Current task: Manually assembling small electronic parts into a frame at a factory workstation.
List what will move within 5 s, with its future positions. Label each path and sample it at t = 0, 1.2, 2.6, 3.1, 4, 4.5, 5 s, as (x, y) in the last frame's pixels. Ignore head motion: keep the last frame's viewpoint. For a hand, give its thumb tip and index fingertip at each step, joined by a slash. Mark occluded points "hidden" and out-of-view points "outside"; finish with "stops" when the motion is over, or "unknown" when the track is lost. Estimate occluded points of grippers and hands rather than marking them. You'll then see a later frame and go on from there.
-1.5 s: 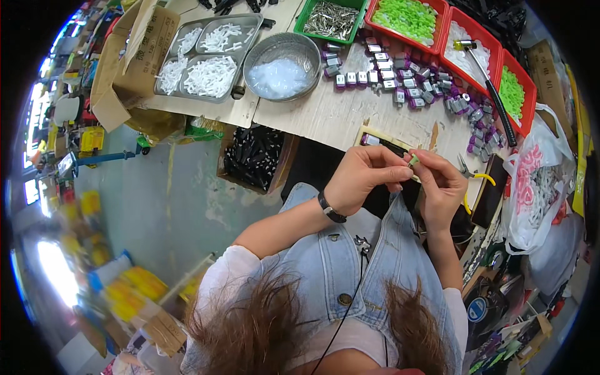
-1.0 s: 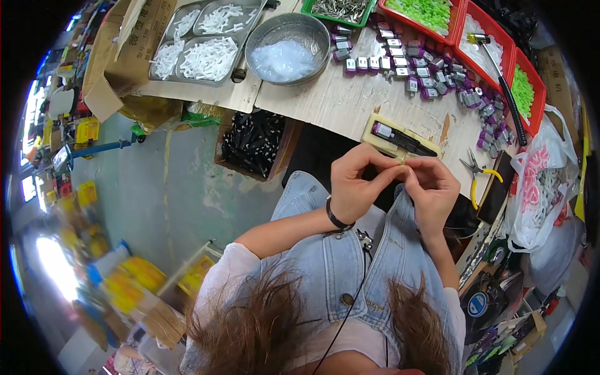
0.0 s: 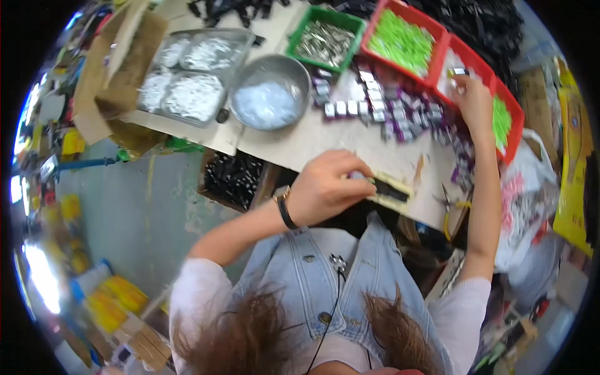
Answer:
small white gear: hidden (385, 186) (378, 203) (376, 188) hidden hidden (373, 189)
left hand: (360, 194)/(369, 188) (382, 196)/(380, 193) (362, 211)/(360, 202) (363, 209)/(367, 202) (360, 202)/(369, 195) (363, 204)/(368, 200) (368, 225)/(372, 216)
right hand: (457, 89)/(459, 82) (397, 183)/(396, 177) (386, 203)/(388, 197) (387, 191)/(388, 185) (401, 190)/(404, 176) (501, 134)/(505, 133) (397, 204)/(394, 196)

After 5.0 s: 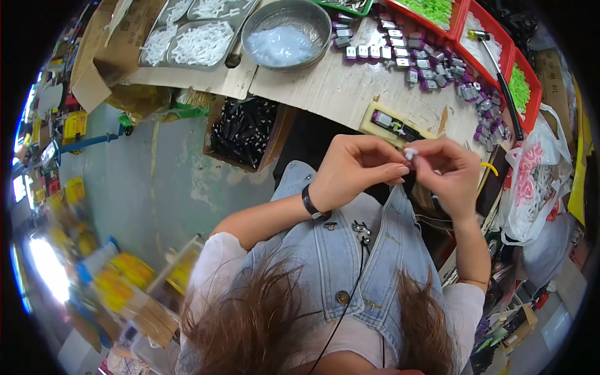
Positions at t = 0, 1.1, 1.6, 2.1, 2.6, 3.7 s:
small white gear: (410, 153) (414, 173) (412, 134) hidden hidden hidden
left hand: (398, 168)/(401, 159) (405, 175)/(419, 161) (386, 158)/(403, 132) (383, 161)/(404, 134) (231, 14)/(233, 4) (285, 56)/(284, 50)
right hand: (427, 150)/(424, 140) (417, 175)/(420, 168) (419, 141)/(422, 134) (417, 140)/(419, 130) (412, 143)/(419, 132) (541, 175)/(540, 173)

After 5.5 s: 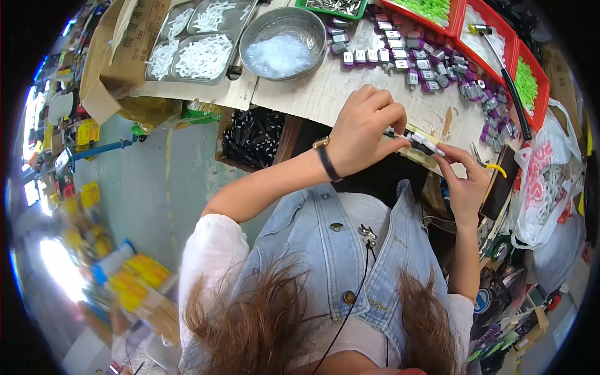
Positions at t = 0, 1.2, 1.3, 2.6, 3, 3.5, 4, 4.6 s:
small hammer with black handle: (504, 73) (504, 73) (504, 73) (504, 73) (503, 72) (473, 161) (443, 199) (497, 99)
left hand: (402, 144)/(395, 128) (403, 157)/(412, 147) (405, 157)/(412, 147) (397, 142)/(409, 127) (390, 141)/(402, 125) (387, 142)/(415, 123) (392, 138)/(416, 123) (405, 163)/(419, 140)
right hand: (439, 158)/(442, 145) (491, 104)/(500, 83) (517, 38)/(519, 30) (434, 161)/(440, 149) (508, 106)/(521, 91) (472, 186)/(475, 179) (444, 213)/(451, 212) (496, 128)/(497, 129)

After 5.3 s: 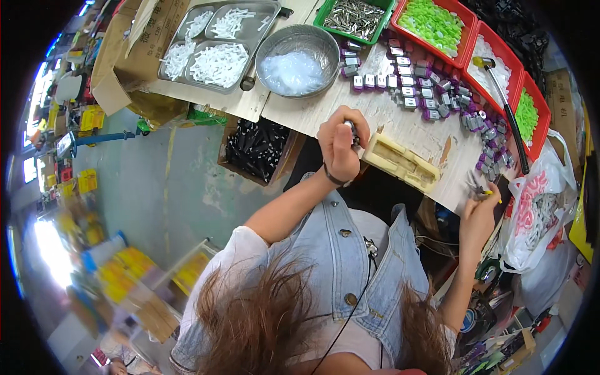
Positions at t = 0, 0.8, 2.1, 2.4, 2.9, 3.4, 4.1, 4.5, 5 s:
yellow-handled pliers: (483, 192) (357, 146) (472, 164) stops
black plastic frame: (352, 137) (325, 148) hidden hidden hidden hidden hidden hidden hidden
black plastic cover: (351, 131) (341, 139) hidden hidden hidden hidden hidden hidden hidden
black plastic frame: hidden hidden hidden outside (414, 172) (411, 167) (401, 161) stops
small silver motor with purple cap: hidden hidden hidden hidden hidden (435, 129) (439, 128) (399, 145) (388, 149)
left hand: (347, 130)/(368, 134) (337, 147)/(338, 134) outside outside (381, 165)/(412, 164) (374, 182)/(411, 169) (355, 23)/(355, 20) (365, 19)/(360, 15) (366, 18)/(361, 16)
right hand: (475, 200)/(486, 186) (374, 150)/(377, 144) (440, 39)/(445, 38) (468, 49)/(472, 47) (434, 121)/(437, 111) (435, 134)/(438, 126) (442, 135)/(442, 121) (401, 152)/(404, 138) (402, 140)/(401, 127)

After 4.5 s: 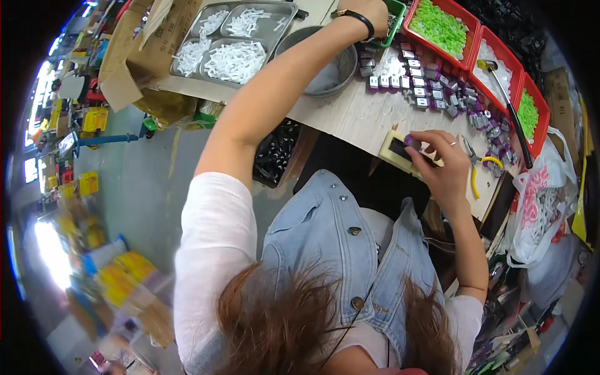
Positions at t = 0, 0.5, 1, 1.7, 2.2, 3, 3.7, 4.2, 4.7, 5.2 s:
small silver motor with purple cap: (412, 142) (398, 146) stops
small white gear: hidden hidden hidden (435, 124) (423, 151) (409, 151) hidden hidden hidden (410, 152)
small white gear: hidden hidden hidden hidden hidden hidden hidden hidden (437, 168) (417, 198)
left hand: (378, 24)/(372, 20) (379, 22)/(374, 21) (377, 14)/(374, 8) (423, 134)/(424, 131) (416, 157)/(414, 151) (401, 174)/(407, 167) (398, 163)/(407, 158) (425, 173)/(424, 171) (435, 177)/(431, 176) (404, 195)/(415, 186)
right hand: (415, 149)/(418, 135) (415, 138)/(415, 125) (438, 31)/(437, 25) (440, 128)/(438, 117) (429, 152)/(433, 145) (417, 159)/(420, 152) (481, 68)/(487, 67) (458, 133)/(457, 127) (441, 171)/(442, 164) (417, 202)/(420, 192)

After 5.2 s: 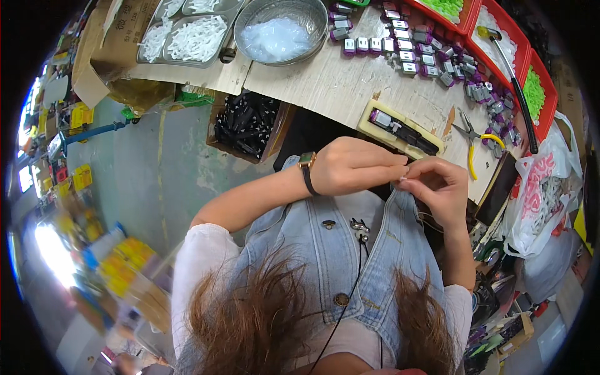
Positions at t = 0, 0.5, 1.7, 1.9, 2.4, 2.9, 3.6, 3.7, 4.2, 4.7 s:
small white gear: (403, 179) (409, 133) hidden hidden hidden hidden hidden hidden hidden hidden
small green gear: hidden hidden (510, 102) (414, 155) (388, 159) (411, 155) (408, 134) stops
left hand: (387, 174)/(400, 165) (371, 149)/(376, 139) (387, 159)/(398, 149) (401, 169)/(405, 159) (384, 165)/(398, 146) (402, 160)/(417, 145) (387, 149)/(401, 138) (385, 150)/(401, 138) (363, 113)/(371, 92) outside
right hand: (403, 183)/(407, 172) (415, 139)/(417, 132) (520, 115)/(519, 108) (422, 166)/(429, 154) (403, 172)/(406, 160) (412, 164)/(419, 157) (416, 142)/(421, 134) (414, 143)/(421, 133) (416, 146)/(419, 136) (406, 143)/(421, 124)

